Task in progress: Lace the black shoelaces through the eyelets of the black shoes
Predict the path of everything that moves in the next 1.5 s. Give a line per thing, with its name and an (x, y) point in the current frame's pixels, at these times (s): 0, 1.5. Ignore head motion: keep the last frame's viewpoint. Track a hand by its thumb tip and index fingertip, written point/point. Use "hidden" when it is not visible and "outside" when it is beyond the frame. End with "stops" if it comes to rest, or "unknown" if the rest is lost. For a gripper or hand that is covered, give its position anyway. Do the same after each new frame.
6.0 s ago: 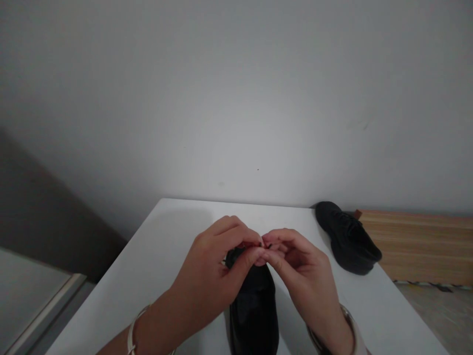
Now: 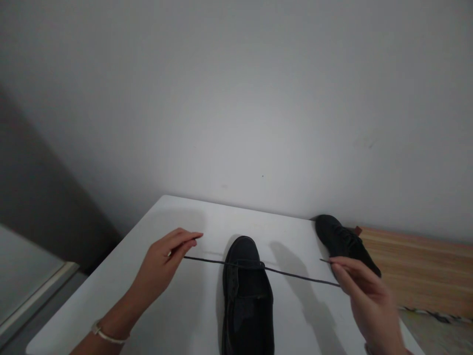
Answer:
left hand: (196, 241)/(203, 239) (227, 271)/(233, 277)

